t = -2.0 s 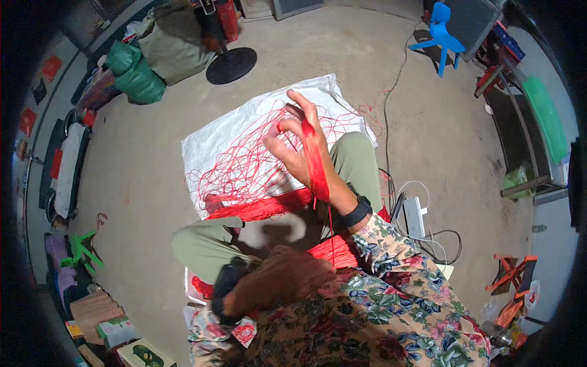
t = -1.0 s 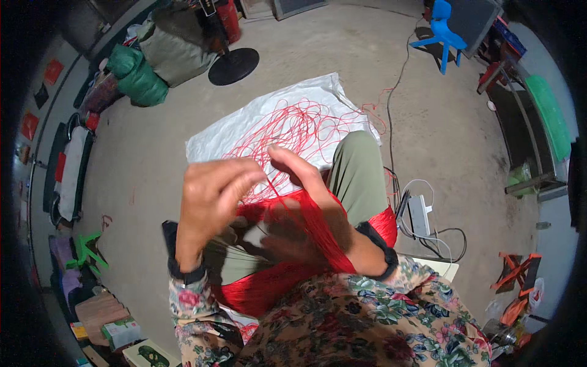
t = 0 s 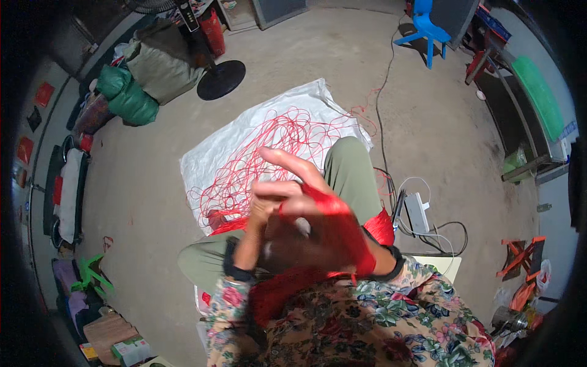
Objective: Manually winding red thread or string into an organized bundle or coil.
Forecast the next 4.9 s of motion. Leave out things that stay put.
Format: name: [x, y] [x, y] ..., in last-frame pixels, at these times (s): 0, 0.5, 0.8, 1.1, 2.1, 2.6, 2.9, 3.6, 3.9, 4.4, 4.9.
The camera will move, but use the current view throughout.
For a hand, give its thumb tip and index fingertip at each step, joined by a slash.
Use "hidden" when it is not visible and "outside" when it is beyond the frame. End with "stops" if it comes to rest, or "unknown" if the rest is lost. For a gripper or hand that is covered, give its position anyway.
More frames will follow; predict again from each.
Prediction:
red thread coil: [347, 228] [316, 237] [345, 221] [298, 194] [337, 247] [309, 240] [333, 240] [337, 246] [317, 191] [329, 254] [308, 178]
left hand: [286, 187]/[292, 186] [256, 217]/[264, 212] [301, 211]/[303, 205] [306, 271]/[310, 259] [262, 201]/[258, 188] [253, 213]/[252, 209] [280, 204]/[283, 197] [248, 190]/[252, 188] [315, 256]/[322, 246] [250, 181]/[251, 183] [319, 265]/[321, 258]
right hand: [269, 245]/[283, 227] [271, 231]/[281, 213] [267, 231]/[273, 211] [261, 193]/[260, 168] [281, 282]/[254, 205] [265, 249]/[260, 177] [277, 299]/[238, 230] [288, 285]/[256, 240] [265, 216]/[250, 181] [280, 290]/[259, 203] [256, 176]/[263, 131]

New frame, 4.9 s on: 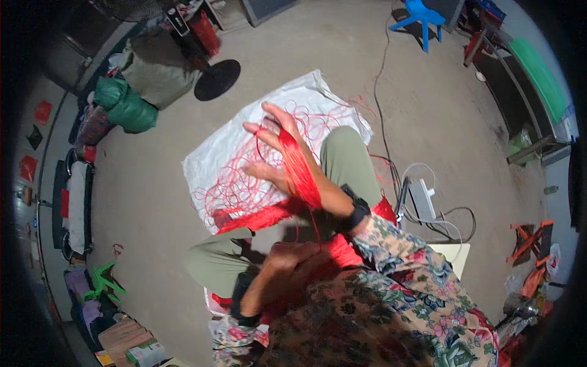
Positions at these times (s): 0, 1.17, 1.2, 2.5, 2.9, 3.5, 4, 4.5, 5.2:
red thread coil: [300, 172] [296, 223] [300, 227] [326, 192] [269, 192] [322, 175] [326, 228] [283, 189] [319, 175]
left hand: [318, 259]/[320, 252] [246, 200]/[245, 195] [234, 185]/[234, 182] [297, 207]/[302, 204] [296, 260]/[297, 248] [326, 236]/[332, 232] [238, 168]/[244, 168] [343, 267]/[341, 264] [343, 253]/[340, 250]
right hand: [246, 174]/[251, 127] [260, 241]/[243, 185] [265, 254]/[242, 194] [325, 169]/[245, 144] [241, 214]/[227, 161] [289, 133]/[252, 108] [280, 257]/[265, 213] [251, 188]/[245, 154] [293, 131]/[252, 128]

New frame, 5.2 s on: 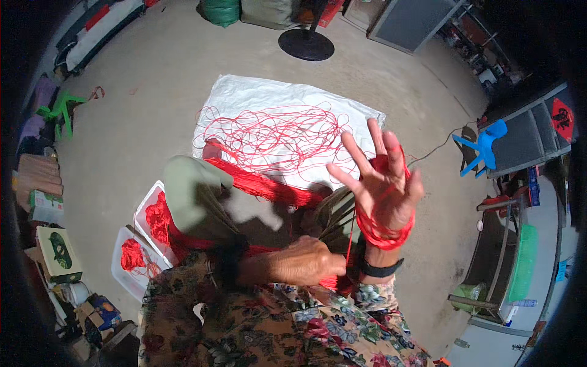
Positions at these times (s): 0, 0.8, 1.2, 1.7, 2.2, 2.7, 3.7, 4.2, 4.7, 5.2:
red thread coil: [387, 206] [399, 212] [356, 210] [375, 252] [356, 191] [398, 244] [384, 210] [371, 260] [354, 189] [383, 253]
left hand: [335, 273]/[332, 269] [330, 214]/[328, 212] [333, 232]/[337, 221] [345, 185]/[345, 182] [342, 279]/[339, 274] [341, 207]/[351, 202] [332, 244]/[336, 240] [334, 169]/[339, 160] [337, 278]/[332, 273] [335, 182]/[340, 178]
right hand: [417, 168]/[382, 130] [457, 196]/[429, 132] [310, 199]/[324, 152] [334, 259]/[326, 229] [323, 161]/[369, 119] [384, 266]/[348, 208] [417, 181]/[374, 132] [318, 264]/[328, 213] [322, 158]/[339, 127] [333, 246]/[345, 194]

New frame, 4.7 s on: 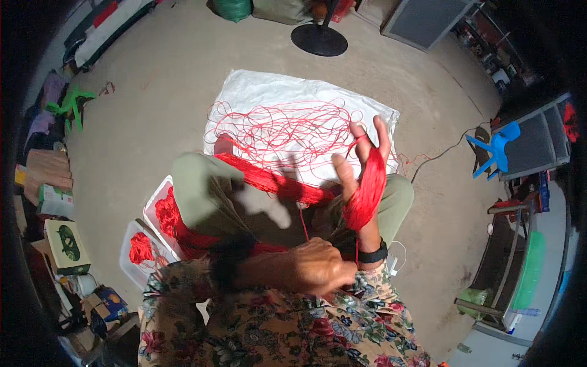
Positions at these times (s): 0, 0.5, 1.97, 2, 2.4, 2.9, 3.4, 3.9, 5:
red thread coil: [367, 191] [394, 259] [357, 214] [355, 216] [386, 269] [356, 210] [404, 249] [358, 246] [358, 221]
left hand: [346, 281]/[340, 276] [348, 182]/[353, 178] [320, 275]/[323, 266] [315, 281]/[319, 272] [357, 157]/[357, 165] [321, 273]/[334, 262] [349, 211]/[347, 214] [336, 199]/[334, 198] [332, 237]/[336, 229]
right hand: [335, 158]/[353, 126] [343, 252]/[358, 198] [321, 195]/[342, 156] [316, 197]/[336, 159] [333, 271]/[392, 175] [319, 195]/[345, 150] [370, 228]/[377, 177] [314, 242]/[358, 177] [326, 216]/[355, 158]

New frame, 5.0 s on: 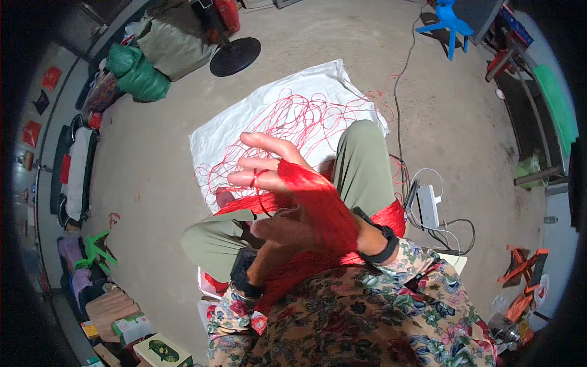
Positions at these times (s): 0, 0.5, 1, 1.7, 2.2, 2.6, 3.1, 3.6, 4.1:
red thread coil: [321, 204] [314, 213] [339, 230] [331, 204] [375, 165] [375, 176] [342, 173] [326, 231] [359, 167]
left hand: [325, 223]/[326, 214] [285, 236]/[292, 229] [277, 189]/[287, 187] [245, 209]/[243, 210] [322, 274]/[326, 264] [334, 255]/[332, 250] [352, 273]/[349, 264] [273, 190]/[276, 177] [343, 230]/[343, 229]
right hand: [257, 232]/[237, 178] [273, 224]/[270, 160] [267, 270]/[248, 181] [274, 212]/[269, 170] [331, 108]/[312, 91] [345, 102]/[310, 95] [281, 159]/[280, 114] [277, 255]/[269, 174] [302, 134]/[288, 105]

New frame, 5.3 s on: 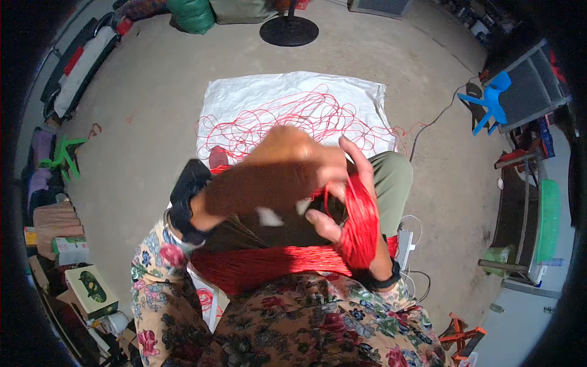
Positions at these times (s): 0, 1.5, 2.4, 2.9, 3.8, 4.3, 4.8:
red thread coil: [360, 223] [404, 241] [402, 230] [358, 237] [368, 168] [376, 263] [379, 230]
left hand: [327, 180]/[326, 176] [337, 166]/[343, 161] [334, 182]/[338, 175] [310, 199]/[313, 186] [340, 259]/[351, 250] [325, 141]/[326, 146] [346, 312]/[350, 306]
right hand: [314, 217]/[320, 180] [355, 267]/[337, 190] [339, 251]/[334, 162] [304, 241]/[310, 192] [317, 141]/[333, 102] [311, 268]/[331, 222] [343, 196]/[363, 162]

